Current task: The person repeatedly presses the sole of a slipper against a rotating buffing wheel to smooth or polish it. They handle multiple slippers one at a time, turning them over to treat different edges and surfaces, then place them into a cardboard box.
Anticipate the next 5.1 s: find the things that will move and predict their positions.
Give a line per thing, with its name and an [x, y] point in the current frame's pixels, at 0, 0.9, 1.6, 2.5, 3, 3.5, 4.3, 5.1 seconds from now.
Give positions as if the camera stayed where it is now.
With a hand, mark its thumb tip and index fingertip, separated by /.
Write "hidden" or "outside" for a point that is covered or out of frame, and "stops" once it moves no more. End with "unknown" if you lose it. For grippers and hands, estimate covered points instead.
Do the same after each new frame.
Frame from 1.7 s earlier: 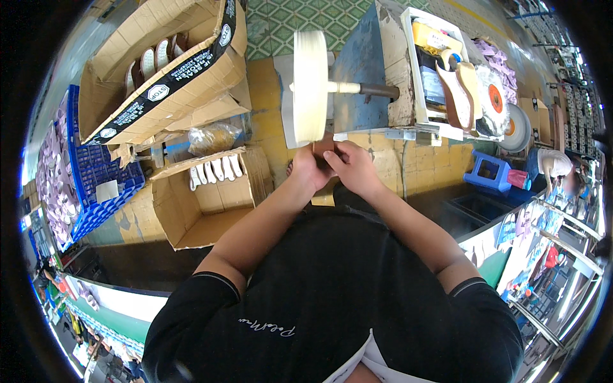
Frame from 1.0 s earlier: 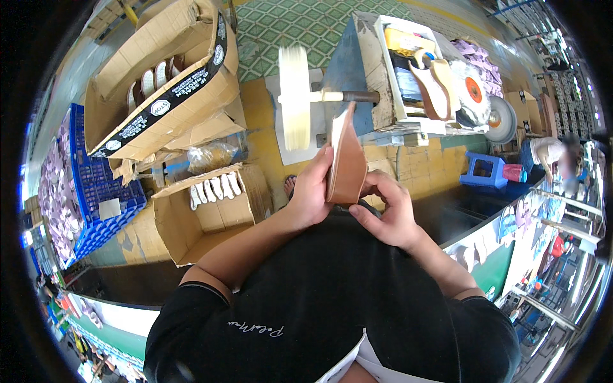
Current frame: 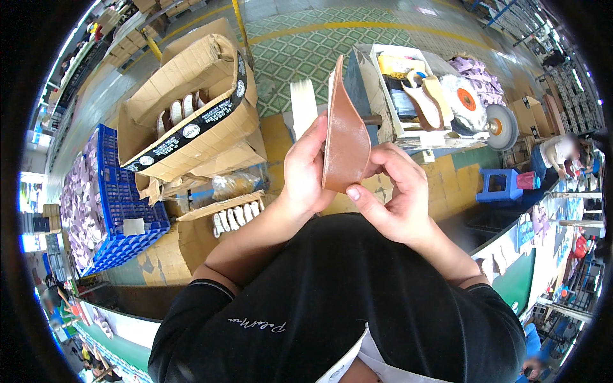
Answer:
brown and white wedge sole: [345, 136] [333, 134] [330, 137] [335, 135] [313, 136] [329, 141] [314, 189] [323, 184]
left hand: [316, 118]/[346, 114] [303, 124]/[329, 116] [302, 131]/[325, 123] [310, 120]/[334, 120] [289, 134]/[308, 120] [313, 146]/[319, 113] [301, 187]/[323, 185] [315, 179]/[327, 174]
right hand: [352, 190]/[362, 164] [330, 162]/[344, 146] [332, 154]/[340, 147] [371, 145]/[352, 147] [350, 161]/[345, 151] [357, 168]/[363, 134] [320, 203]/[329, 199] [319, 187]/[330, 188]

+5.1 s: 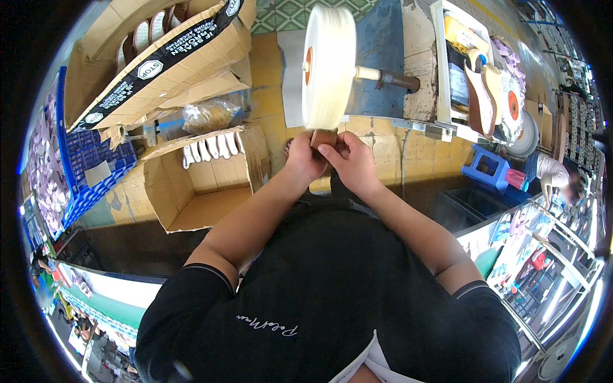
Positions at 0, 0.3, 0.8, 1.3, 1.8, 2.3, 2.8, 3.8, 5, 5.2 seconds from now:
brown and white wedge sole: [324, 139] [327, 138] [328, 137] [320, 175] [327, 155] [321, 140] [326, 138] [321, 136] [336, 162] [329, 147]
left hand: [313, 128]/[329, 125] [317, 125]/[334, 124] [319, 123]/[337, 123] [318, 152]/[338, 167] [292, 143]/[307, 141] [311, 139]/[304, 131] [314, 135]/[314, 132] [309, 133]/[312, 133] [323, 159]/[323, 141] [317, 143]/[323, 136]
right hand: [321, 148]/[332, 149] [322, 147]/[333, 146] [321, 149]/[334, 148] [357, 163]/[361, 135] [357, 160]/[354, 150] [342, 135]/[344, 130] [346, 133]/[350, 127] [342, 131]/[347, 124] [361, 180]/[366, 171] [345, 162]/[354, 154]

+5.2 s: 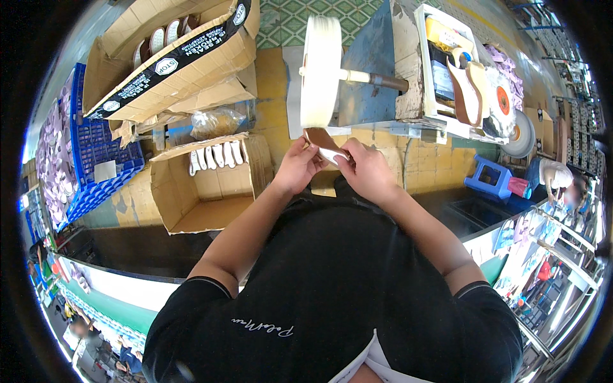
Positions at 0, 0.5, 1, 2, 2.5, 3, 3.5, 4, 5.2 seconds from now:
brown and white wedge sole: [325, 146] [322, 140] [322, 140] [331, 161] [351, 192] [364, 228] [351, 200] [355, 181] [345, 189]
brown and white wedge sole: [466, 93] [466, 93] [466, 93] [466, 93] [466, 93] [466, 93] [466, 93] [463, 89] [354, 240]
left hand: [315, 143]/[320, 138] [314, 135]/[325, 135] [315, 137]/[326, 137] [326, 158]/[336, 148] [343, 192]/[342, 142] [355, 226]/[369, 165] [356, 192]/[347, 166] [358, 158]/[359, 151] [297, 180]/[348, 170]
right hand: [339, 158]/[347, 152] [326, 143]/[339, 142] [325, 145]/[339, 144] [348, 184]/[355, 176] [373, 218]/[385, 208] [372, 246]/[392, 248] [376, 233]/[378, 218] [452, 103]/[476, 98] [378, 233]/[381, 214]

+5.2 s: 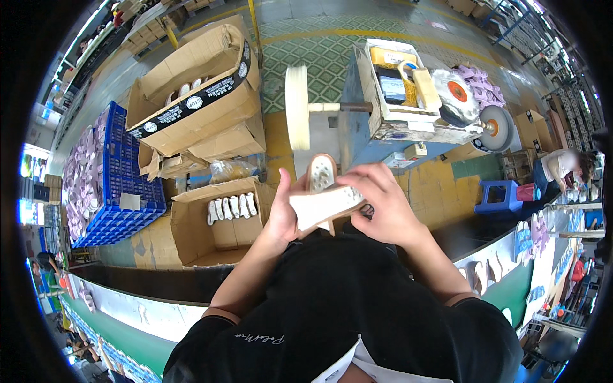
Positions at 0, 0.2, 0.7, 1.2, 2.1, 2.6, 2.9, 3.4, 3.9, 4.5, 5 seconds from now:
brown and white wedge sole: [322, 180] [313, 168] hidden hidden hidden hidden hidden [321, 208] hidden hidden hidden
brown and white wedge sole: [324, 204] [328, 183] [308, 192] [311, 201] [312, 198] [317, 195] [309, 192] [319, 225] [266, 219] [272, 227] [288, 229]
left hand: [280, 169]/[325, 168] [283, 176]/[318, 163] [311, 192]/[313, 181] [313, 198]/[314, 191] [315, 195]/[316, 181] [322, 185]/[316, 172] [313, 201]/[295, 177] [314, 227]/[308, 193] [260, 213]/[259, 210] [271, 228]/[268, 226] [289, 228]/[283, 228]
right hand: [352, 208]/[345, 181] [331, 216]/[350, 187] [336, 192]/[346, 178] [411, 94]/[413, 92] [406, 79]/[404, 85] [325, 181]/[328, 180] [314, 249]/[306, 245] [334, 188]/[332, 190] [350, 206]/[349, 208] [365, 216]/[369, 219] [349, 216]/[357, 220]

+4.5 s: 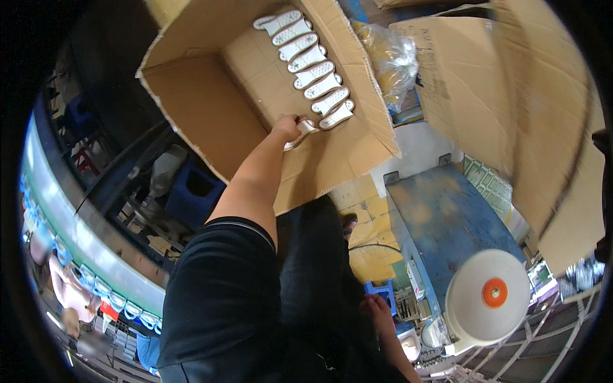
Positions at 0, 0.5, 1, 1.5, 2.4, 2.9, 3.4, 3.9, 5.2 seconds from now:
brown and white wedge sole: hidden hidden hidden hidden [326, 339] [330, 348] outside [382, 366] [394, 375]
brown and white wedge sole: [337, 358] [337, 358] [337, 358] [337, 358] [337, 358] [339, 357] outside [395, 381] outside
left hand: [297, 132]/[296, 121] [304, 143]/[299, 129] [305, 143]/[293, 132] [364, 172]/[360, 151] [380, 231]/[367, 220] [355, 269]/[363, 249] [410, 365]/[389, 355] [411, 365]/[406, 354] [420, 376]/[421, 364]
right hand: [368, 301]/[364, 298] [368, 302]/[364, 301] [353, 282]/[349, 278] [351, 279]/[346, 273] [321, 339]/[332, 342] [326, 349]/[329, 349] [363, 378]/[382, 381] [386, 375]/[396, 363] outside/[410, 377]

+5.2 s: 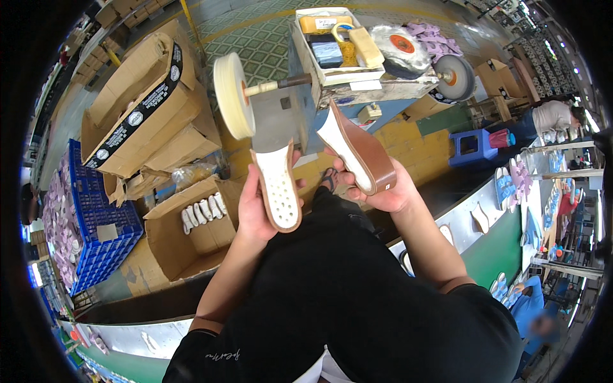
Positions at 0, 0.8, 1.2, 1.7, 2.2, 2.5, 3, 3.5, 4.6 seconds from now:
brown and white wedge sole: [278, 188] [278, 197] [278, 200] [251, 192] [239, 195] [242, 192] [237, 186] [237, 182] [246, 190]
brown and white wedge sole: [356, 151] [339, 48] [328, 49] stops
left hand: [249, 164]/[285, 149] [253, 180]/[282, 166] [262, 186]/[277, 172] [216, 187]/[233, 174] [199, 199]/[225, 182] [195, 216]/[211, 189] [189, 206]/[216, 177] [195, 198]/[228, 174] [231, 186]/[244, 175]
right hand: [367, 146]/[332, 149] [344, 41]/[347, 44] [330, 117]/[327, 103] [281, 212]/[266, 166] [267, 213]/[256, 172] [273, 199]/[262, 166] [267, 193]/[260, 158] [259, 194]/[259, 155] [263, 211]/[246, 172]

